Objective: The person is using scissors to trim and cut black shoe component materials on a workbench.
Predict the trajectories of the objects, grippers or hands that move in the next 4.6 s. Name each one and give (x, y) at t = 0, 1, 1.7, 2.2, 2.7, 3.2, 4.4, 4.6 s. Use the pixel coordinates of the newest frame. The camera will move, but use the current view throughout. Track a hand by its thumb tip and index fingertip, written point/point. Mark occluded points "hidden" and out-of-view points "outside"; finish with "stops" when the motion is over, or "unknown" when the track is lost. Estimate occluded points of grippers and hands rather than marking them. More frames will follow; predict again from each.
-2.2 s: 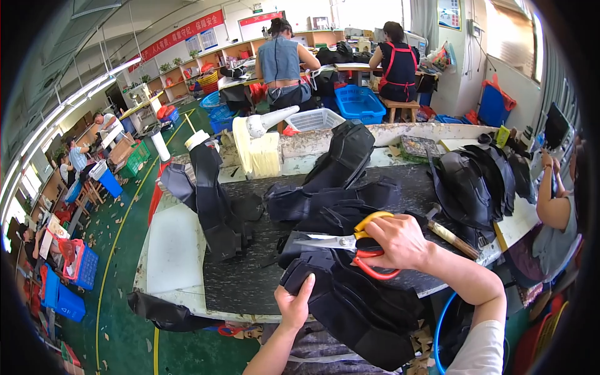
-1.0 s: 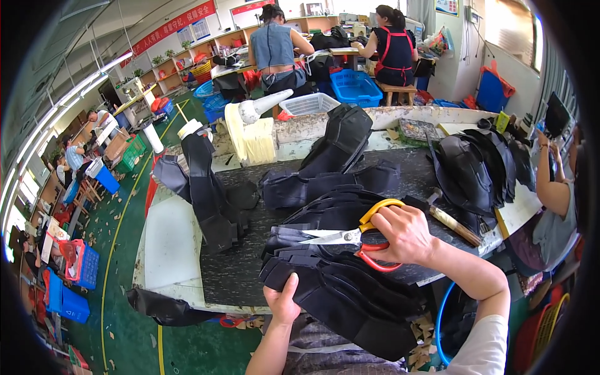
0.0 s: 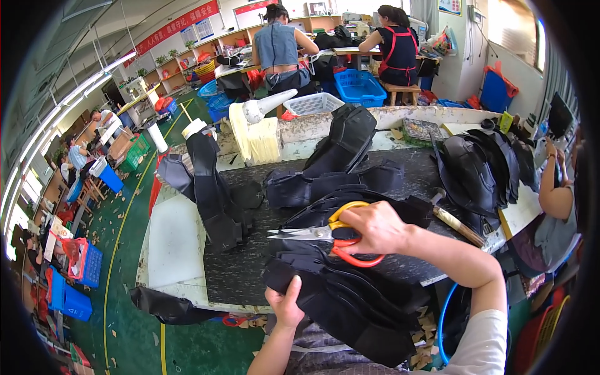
scissors with yellow and red handles: (333, 234) (322, 199) (355, 206) (353, 233) (346, 234) (333, 230) (337, 188) (329, 175)
left hand: (299, 282)/(296, 277) (295, 285)/(272, 262) (301, 291)/(273, 259) (290, 277)/(290, 270) (297, 281)/(297, 273) (303, 278)/(301, 266) (296, 275)/(281, 258) (305, 276)/(286, 250)
right hand: (336, 254)/(342, 220) (311, 221)/(326, 203) (335, 236)/(346, 222) (360, 248)/(366, 221) (351, 247)/(363, 221) (346, 249)/(352, 217) (328, 210)/(346, 197) (318, 203)/(330, 192)

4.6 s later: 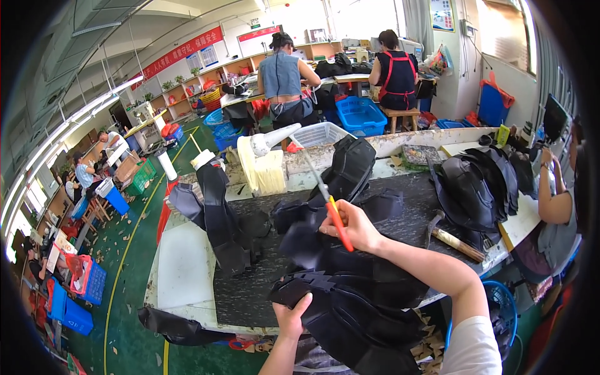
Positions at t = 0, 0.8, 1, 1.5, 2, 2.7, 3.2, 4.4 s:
scissors with yellow and red handles: (331, 204) (324, 238) (353, 251) (351, 250) (334, 250) (334, 232) (366, 231) (392, 203)
stack of black shoe upper pieces: (349, 314) (346, 313) (344, 311) (353, 313) (355, 315) (342, 317) (342, 307) (310, 263)
left hand: (310, 299)/(292, 276) (308, 291)/(302, 278) (302, 294)/(294, 278) (316, 298)/(311, 281) (318, 300)/(312, 282) (304, 293)/(276, 260) (300, 283)/(291, 265) (260, 251)/(241, 240)
right hand: (321, 231)/(332, 220) (319, 265)/(329, 247) (353, 271)/(362, 242) (360, 264)/(367, 236) (344, 259)/(348, 230) (336, 253)/(346, 235) (364, 256)/(376, 224) (383, 220)/(400, 211)

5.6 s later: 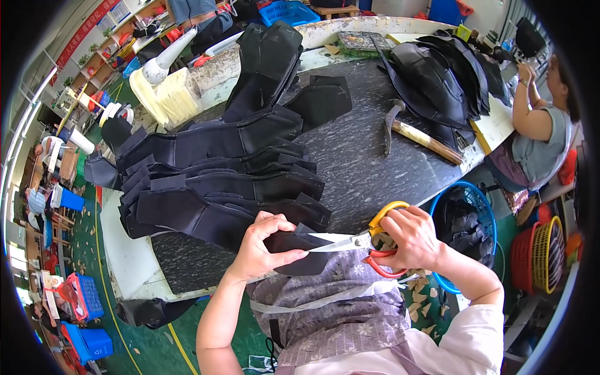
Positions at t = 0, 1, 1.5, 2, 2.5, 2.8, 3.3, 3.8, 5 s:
scissors with yellow and red handles: (368, 241) (347, 235) (354, 202) (349, 224) (370, 223) (362, 222) (343, 219) (341, 181) (351, 204)
left hand: (302, 256)/(294, 235) (305, 251)/(295, 230) (305, 252)/(294, 240) (307, 232)/(293, 210) (306, 240)/(293, 212) (306, 240)/(292, 213) (306, 235)/(292, 210) (288, 192)/(279, 186) (300, 216)/(284, 189)
right hand: (373, 256)/(388, 230) (350, 250)/(367, 223) (339, 225)/(358, 205) (349, 242)/(364, 211) (375, 237)/(386, 209) (367, 236)/(379, 208) (347, 236)/(367, 211) (335, 201)/(354, 185) (357, 219)/(371, 194)

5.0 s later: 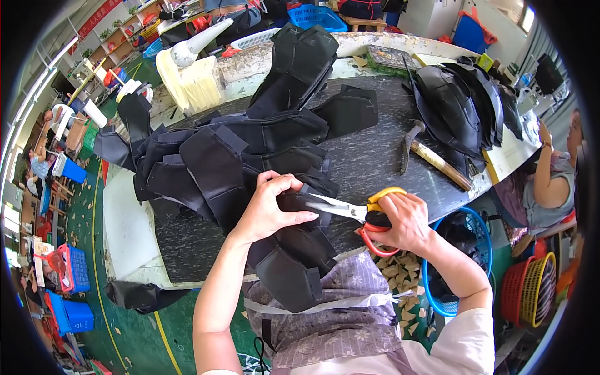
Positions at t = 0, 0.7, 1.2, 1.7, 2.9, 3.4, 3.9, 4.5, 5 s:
scissors with yellow and red handles: (363, 216) (370, 194) (364, 195) (358, 212) (362, 184) (369, 201) (366, 209) (360, 200) (366, 194)
left hand: (312, 221)/(299, 192) (304, 190)/(294, 187) (311, 214)/(299, 185) (313, 214)/(297, 187) (309, 191)/(302, 166) (310, 196)/(300, 173) (308, 202)/(297, 187) (298, 194)/(303, 154) (298, 189)/(297, 140)
right hand: (366, 231)/(383, 209) (362, 211)/(385, 199) (368, 213)/(382, 183) (358, 231)/(378, 203) (356, 201)/(375, 186) (373, 215)/(387, 193) (368, 227)/(385, 200) (360, 217)/(379, 194) (361, 212)/(381, 195)

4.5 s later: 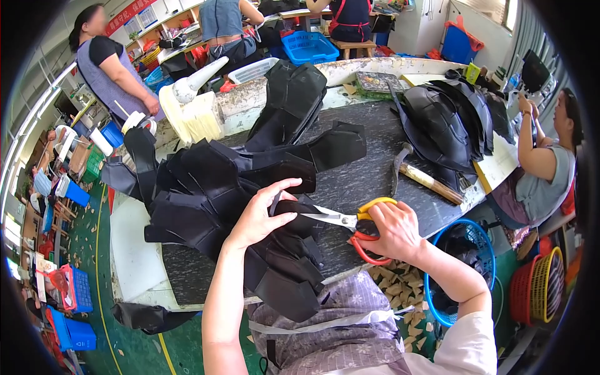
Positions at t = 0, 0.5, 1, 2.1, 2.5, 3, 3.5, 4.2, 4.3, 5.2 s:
scissors with yellow and red handles: (355, 224) (360, 218) (356, 246) (357, 230) (354, 227) (348, 218) (343, 180) (365, 237) (364, 235) (320, 175)
stack of black shoe upper pieces: (232, 216) (231, 217) (232, 216) (229, 220) (225, 218) (224, 215) (225, 221) (234, 222) (234, 222) (221, 225)
left hand: (296, 222)/(300, 184) (297, 217)/(294, 172) (300, 214)/(308, 195) (297, 224)/(289, 206) (292, 228)/(289, 211) (295, 224)/(294, 208) (307, 198)/(294, 174) (308, 212)/(309, 207) (308, 211)/(308, 206) (304, 220)/(304, 192)
right hand: (356, 240)/(373, 217) (355, 236)/(374, 218) (361, 259)/(375, 239) (360, 244)/(372, 217) (355, 243)/(369, 222) (347, 230)/(368, 217) (323, 216)/(337, 200) (362, 254)/(381, 229) (361, 253)/(381, 229) (309, 198)/(320, 199)

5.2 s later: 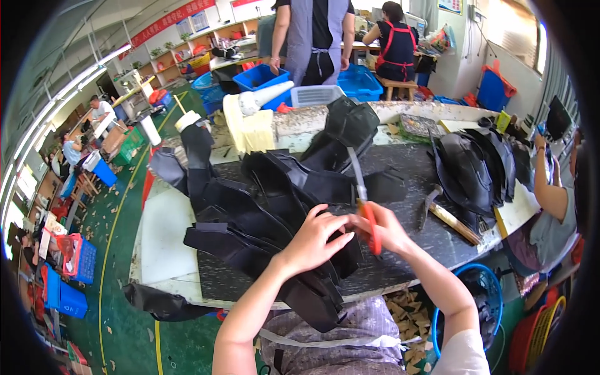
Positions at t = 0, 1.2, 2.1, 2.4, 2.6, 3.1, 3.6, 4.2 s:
scissors with yellow and red handles: (364, 202) (353, 254) (374, 204) (361, 211) (353, 210) (401, 235) (416, 264) (422, 269)
stack of black shoe upper pieces: (270, 230) (184, 200) stops
single black shoe upper piece: (333, 187) (333, 187) (356, 237) (356, 249) (356, 252) (317, 242) (323, 246) (322, 246)
left hand: (345, 238)/(349, 214) (156, 186)/(156, 179) (313, 202)/(312, 195) (316, 218)/(316, 214) (315, 223)/(315, 217) (265, 200)/(253, 177) (375, 272)/(371, 253) (374, 270)/(367, 250)
right hand: (352, 220)/(359, 223) (357, 272)/(359, 249) (378, 219)/(392, 190) (368, 225)/(380, 199) (356, 221)/(371, 197) (395, 255)/(409, 240) (419, 276)/(432, 254) (423, 283)/(437, 259)

